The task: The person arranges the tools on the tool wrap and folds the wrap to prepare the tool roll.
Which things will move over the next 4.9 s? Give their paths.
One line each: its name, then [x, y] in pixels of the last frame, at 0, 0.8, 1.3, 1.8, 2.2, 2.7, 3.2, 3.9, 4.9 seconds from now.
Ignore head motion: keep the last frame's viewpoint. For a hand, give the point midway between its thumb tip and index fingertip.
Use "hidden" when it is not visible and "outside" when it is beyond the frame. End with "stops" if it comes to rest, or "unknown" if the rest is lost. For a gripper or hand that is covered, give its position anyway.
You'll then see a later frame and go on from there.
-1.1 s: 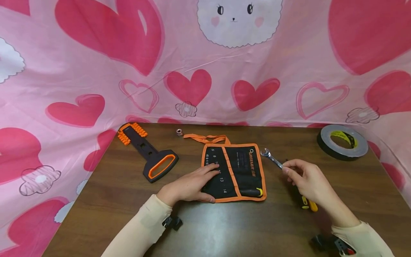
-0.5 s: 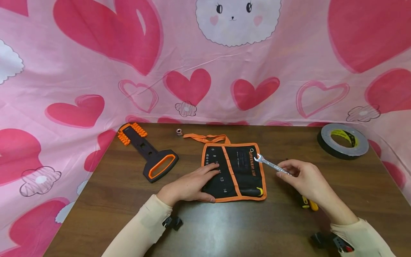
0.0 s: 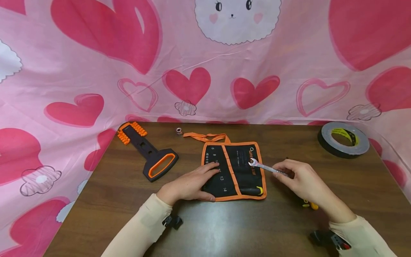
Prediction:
silver combination wrench: [268, 168] [263, 172] [261, 175] [259, 178] [256, 179] [253, 178] [247, 179] [243, 179] [252, 178]
right hand: [275, 175] [269, 177] [266, 179] [263, 181] [260, 183] [256, 182] [252, 182] [246, 181] [267, 180]

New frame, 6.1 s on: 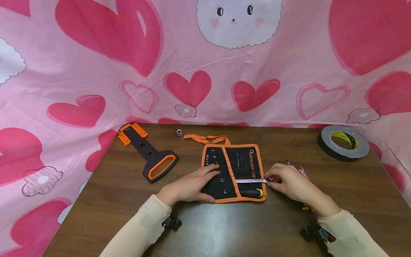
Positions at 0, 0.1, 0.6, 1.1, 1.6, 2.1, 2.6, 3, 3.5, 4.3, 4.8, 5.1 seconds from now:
silver combination wrench: [251, 181] [251, 181] [247, 180] [243, 181] stops
right hand: [267, 184] [265, 184] [259, 184] [250, 184] [248, 184] [250, 182] [255, 182] [262, 183] [272, 184] [287, 186] [297, 188] [302, 192]

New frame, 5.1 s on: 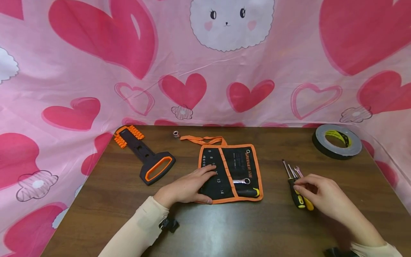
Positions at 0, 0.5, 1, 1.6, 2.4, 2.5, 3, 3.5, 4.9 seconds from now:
black and lime-green screwdriver: [292, 183] [292, 183] [289, 183] [288, 183] [290, 177] [290, 177] [288, 174] [285, 170] [270, 171]
right hand: [297, 191] [298, 193] [293, 193] [292, 191] [296, 185] [296, 185] [295, 183] [290, 180] [276, 176]

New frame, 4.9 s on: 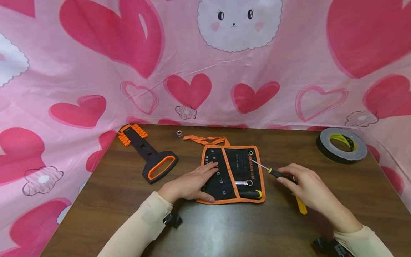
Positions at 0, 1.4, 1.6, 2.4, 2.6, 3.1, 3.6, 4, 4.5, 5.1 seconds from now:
black and lime-green screwdriver: [274, 173] [264, 173] [263, 173] [257, 172] [254, 172] [248, 172] [243, 172] [241, 172] stops
right hand: [279, 179] [270, 177] [270, 177] [265, 176] [263, 175] [258, 174] [254, 174] [251, 174] [249, 173] [246, 173]

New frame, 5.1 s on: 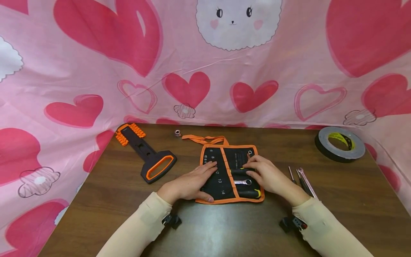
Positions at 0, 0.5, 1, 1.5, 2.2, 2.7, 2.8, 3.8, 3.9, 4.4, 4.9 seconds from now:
right hand: [245, 172] [245, 171] [245, 172] [244, 172] [244, 169] [244, 170] [244, 170] [257, 172] [259, 173] [270, 176] [280, 180]

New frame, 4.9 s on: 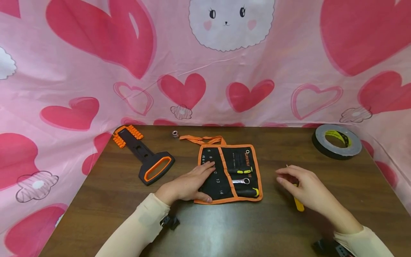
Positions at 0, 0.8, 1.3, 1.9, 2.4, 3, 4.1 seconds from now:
yellow-handled screwdriver: [299, 203] [299, 203] [299, 203] [299, 203] [290, 188] [288, 191] [288, 177]
right hand: [277, 179] [291, 189] [298, 192] [300, 196] [296, 198] [296, 199] [298, 185]

